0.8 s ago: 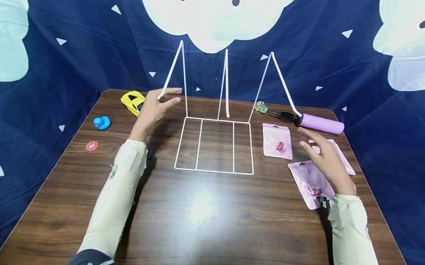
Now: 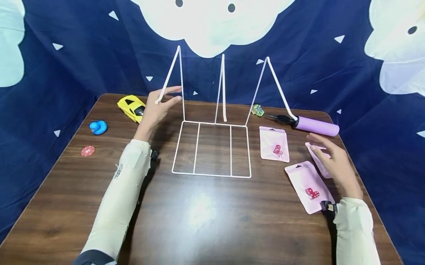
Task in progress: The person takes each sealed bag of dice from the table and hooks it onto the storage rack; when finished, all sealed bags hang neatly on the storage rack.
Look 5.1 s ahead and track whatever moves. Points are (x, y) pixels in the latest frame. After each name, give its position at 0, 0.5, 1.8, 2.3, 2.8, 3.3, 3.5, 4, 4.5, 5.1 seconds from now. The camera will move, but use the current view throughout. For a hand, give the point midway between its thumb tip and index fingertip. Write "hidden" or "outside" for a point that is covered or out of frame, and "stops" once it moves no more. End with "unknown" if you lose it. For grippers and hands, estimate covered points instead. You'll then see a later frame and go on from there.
pink sealed bag of red dice: (321, 160) (321, 160) (321, 160) (321, 160) (321, 160) (321, 160) (321, 160) (321, 160) (329, 161) (330, 161)
right hand: (306, 141) (309, 141) (333, 150) (337, 153) (339, 160) (341, 163) stops

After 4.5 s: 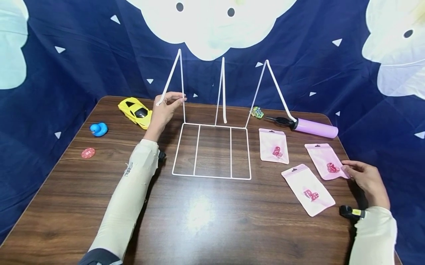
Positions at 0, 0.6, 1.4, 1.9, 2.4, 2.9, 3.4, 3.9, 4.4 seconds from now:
pink sealed bag of red dice: (327, 161) (327, 161) (328, 162) (328, 162) (326, 162) (329, 156) (331, 148) (326, 142) (319, 140)
right hand: (337, 165) (339, 165) (338, 167) (338, 168) (338, 166) (343, 159) (347, 152) (343, 146) (336, 143)

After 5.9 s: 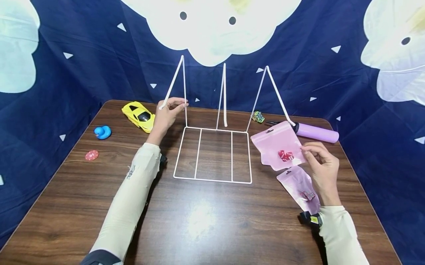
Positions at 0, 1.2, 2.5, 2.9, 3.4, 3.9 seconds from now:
pink sealed bag of red dice: (280, 147) (256, 158) (225, 156) (209, 157) (191, 152) (172, 142)
left hand: (181, 103) (180, 104) (179, 104) (167, 104) (143, 106) (138, 105)
right hand: (298, 149) (275, 156) (250, 155) (235, 156) (219, 152) (202, 143)

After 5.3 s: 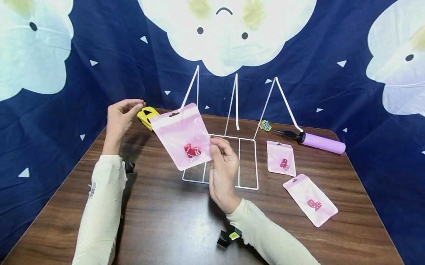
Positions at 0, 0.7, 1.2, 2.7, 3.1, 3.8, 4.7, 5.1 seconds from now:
pink sealed bag of red dice: (183, 137) (184, 141) (186, 136) (184, 122) stops
left hand: (136, 102) (138, 105) (142, 106) (143, 106) (143, 107) (144, 108) (146, 109) (146, 110)
right hand: (205, 142) (209, 143) (212, 139) (207, 140) (209, 140) (213, 142) (244, 149) (260, 152)

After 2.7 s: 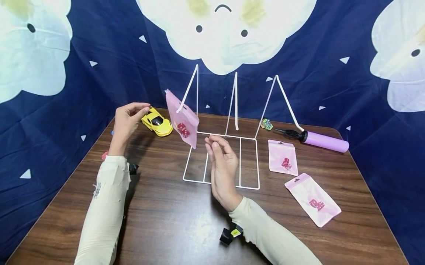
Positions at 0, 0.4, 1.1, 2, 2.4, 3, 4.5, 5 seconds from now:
left hand: (142, 107) (142, 107) (143, 108) (146, 109) (146, 110) (154, 123) (179, 176) (178, 178)
right hand: (206, 141) (208, 140) (212, 142) (244, 149) (261, 152) (284, 156) (322, 181) (320, 189)

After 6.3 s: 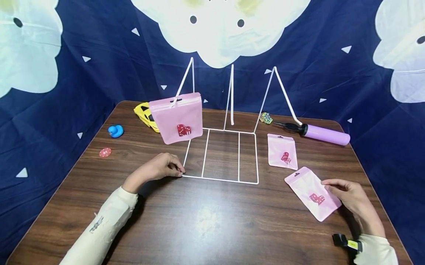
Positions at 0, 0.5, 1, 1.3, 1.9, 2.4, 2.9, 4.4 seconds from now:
pink sealed bag of red dice: (313, 194) (313, 188) (310, 173) (308, 172) (298, 168) (294, 165) (283, 160) (268, 152)
right hand: (320, 187) (321, 180) (325, 171) (326, 170) (315, 169) (310, 166) (300, 160) (286, 153)

